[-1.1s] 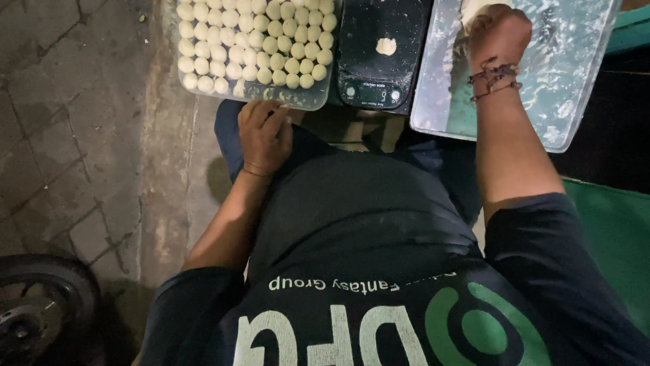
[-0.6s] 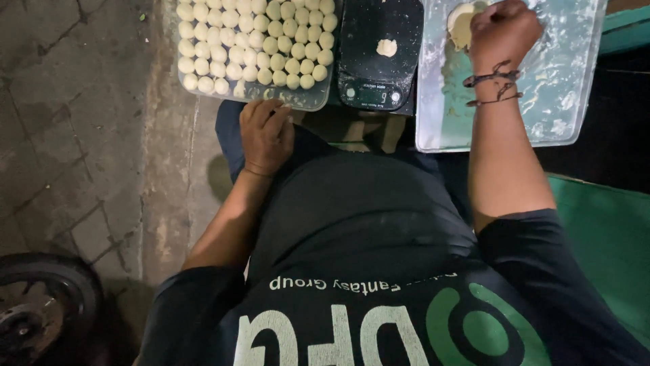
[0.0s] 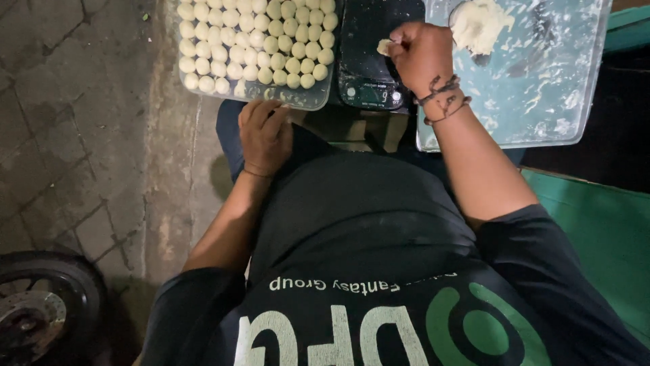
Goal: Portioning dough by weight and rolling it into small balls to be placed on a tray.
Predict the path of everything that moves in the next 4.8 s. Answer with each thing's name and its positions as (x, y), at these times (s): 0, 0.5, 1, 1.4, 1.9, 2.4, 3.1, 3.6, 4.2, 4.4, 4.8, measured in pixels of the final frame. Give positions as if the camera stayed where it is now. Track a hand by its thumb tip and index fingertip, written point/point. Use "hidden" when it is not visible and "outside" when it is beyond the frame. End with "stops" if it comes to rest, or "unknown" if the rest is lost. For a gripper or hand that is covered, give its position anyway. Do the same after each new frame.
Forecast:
left hand: (286, 117)/(288, 108) (288, 117)/(289, 108) (291, 116)/(294, 111) (290, 116)/(292, 109) (313, 80)/(311, 65) (363, 16)/outside (456, 170)/(496, 76) (447, 130)/(451, 26) (450, 111)/(456, 7) (458, 138)/(461, 64) (452, 102)/(459, 19)
right hand: (393, 39)/(391, 40) (415, 76)/(422, 84) (411, 116)/(428, 117) (406, 50)/(410, 61) (385, 49)/(383, 45) (371, 103)/(349, 92) (447, 103)/(381, 50) (473, 63)/(393, 17) (482, 67)/(389, 28) (477, 49)/(386, 8) (466, 39)/outside

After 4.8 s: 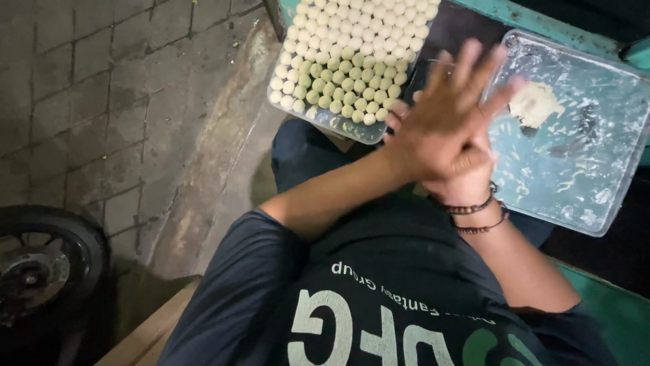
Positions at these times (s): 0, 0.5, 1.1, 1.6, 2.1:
left hand: (500, 157)/(519, 93) (495, 169)/(518, 99) (499, 181)/(522, 121) (487, 151)/(499, 87) (474, 150)/(483, 86)
right hand: (528, 104)/(465, 64) (498, 172)/(497, 109) (539, 102)/(470, 73) (485, 107)/(427, 78) (480, 156)/(479, 107)

